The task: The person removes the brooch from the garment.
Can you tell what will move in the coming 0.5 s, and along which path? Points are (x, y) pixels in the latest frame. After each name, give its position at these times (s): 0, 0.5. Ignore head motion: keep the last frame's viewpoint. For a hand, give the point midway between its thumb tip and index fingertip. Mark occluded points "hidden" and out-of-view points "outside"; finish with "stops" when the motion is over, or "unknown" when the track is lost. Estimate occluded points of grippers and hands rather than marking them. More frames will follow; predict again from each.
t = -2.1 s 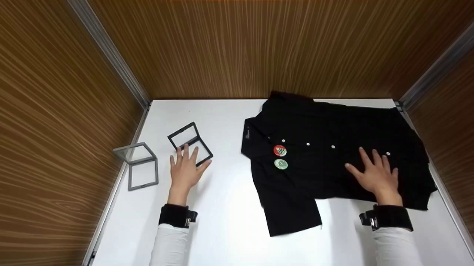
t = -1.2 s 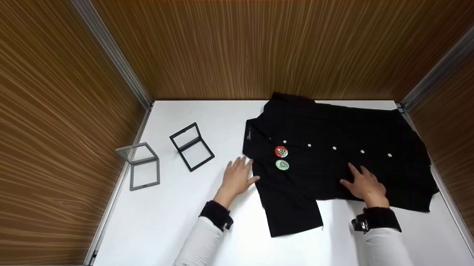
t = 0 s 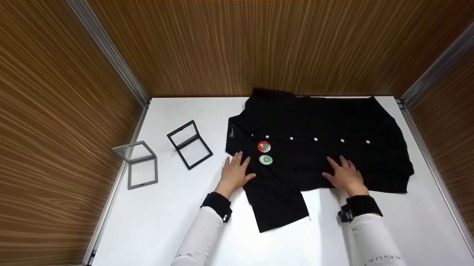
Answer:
black button-up shirt: (315, 146) (302, 144)
round green brooch: (266, 160) (253, 159)
round red brooch: (264, 147) (251, 147)
left hand: (256, 164) (243, 164)
right hand: (329, 164) (316, 161)

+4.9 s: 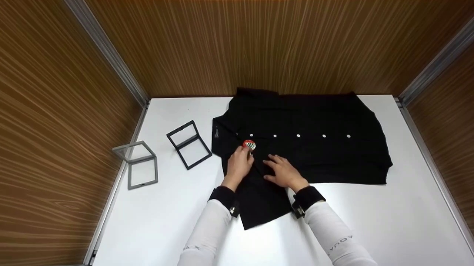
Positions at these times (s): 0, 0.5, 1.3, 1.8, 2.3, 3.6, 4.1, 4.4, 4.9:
left hand: (255, 151) (252, 151) (246, 155) (245, 157) (245, 157) (245, 158) (248, 158) (247, 157) (250, 153)

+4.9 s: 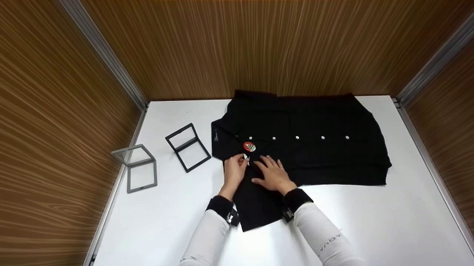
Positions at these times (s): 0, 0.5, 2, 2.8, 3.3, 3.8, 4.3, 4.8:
round green brooch: (246, 159) (246, 157) (245, 157) (253, 158) stops
right hand: (258, 169) (257, 171) (260, 161) (261, 156) stops

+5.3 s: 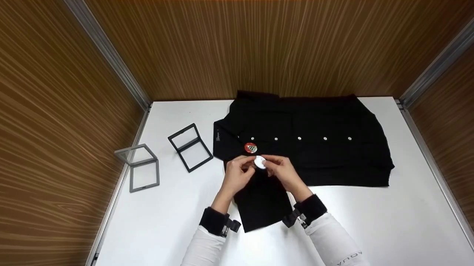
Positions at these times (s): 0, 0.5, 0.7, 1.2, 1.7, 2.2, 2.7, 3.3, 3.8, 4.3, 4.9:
round green brooch: (260, 163) (260, 167) (259, 166) (251, 166) (215, 164) (180, 166) (156, 172) (146, 172) stops
left hand: (258, 160) (261, 164) (259, 164) (251, 162) (215, 161) (181, 164) (156, 171) (147, 171) (144, 175) (140, 168) (138, 148)
right hand: (265, 158) (265, 164) (267, 164) (263, 167) (269, 169) (282, 167) (291, 167) stops

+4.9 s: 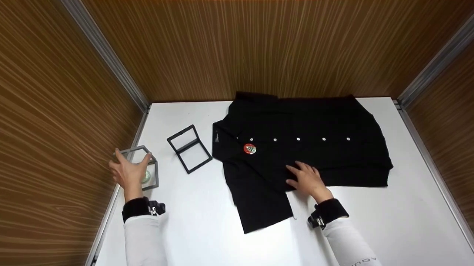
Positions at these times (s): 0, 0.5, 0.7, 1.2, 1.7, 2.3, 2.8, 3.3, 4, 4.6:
round green brooch: (145, 177) (145, 177) (145, 177) (149, 168) stops
gray hinged display case: (140, 169) (140, 168) (141, 169) (146, 166) stops
left hand: (137, 149) (140, 145) (141, 146) (147, 148) (149, 154) (156, 169) (156, 170) (156, 170) (155, 169) (192, 163)

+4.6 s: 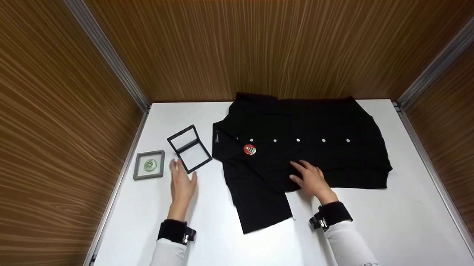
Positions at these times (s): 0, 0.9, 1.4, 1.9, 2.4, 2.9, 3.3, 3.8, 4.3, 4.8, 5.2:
black button-up shirt: (298, 147) (298, 147) (302, 147) (313, 147) stops
round red brooch: (250, 149) (250, 149) (253, 149) (263, 145) stops
left hand: (192, 163) (243, 176) (248, 175) (254, 172) (249, 176) (256, 164) (267, 161) stops
right hand: (295, 167) (319, 159) (329, 159) (341, 160) (343, 162) (331, 158) (293, 152) (274, 152) (270, 152) (268, 149) (268, 149)

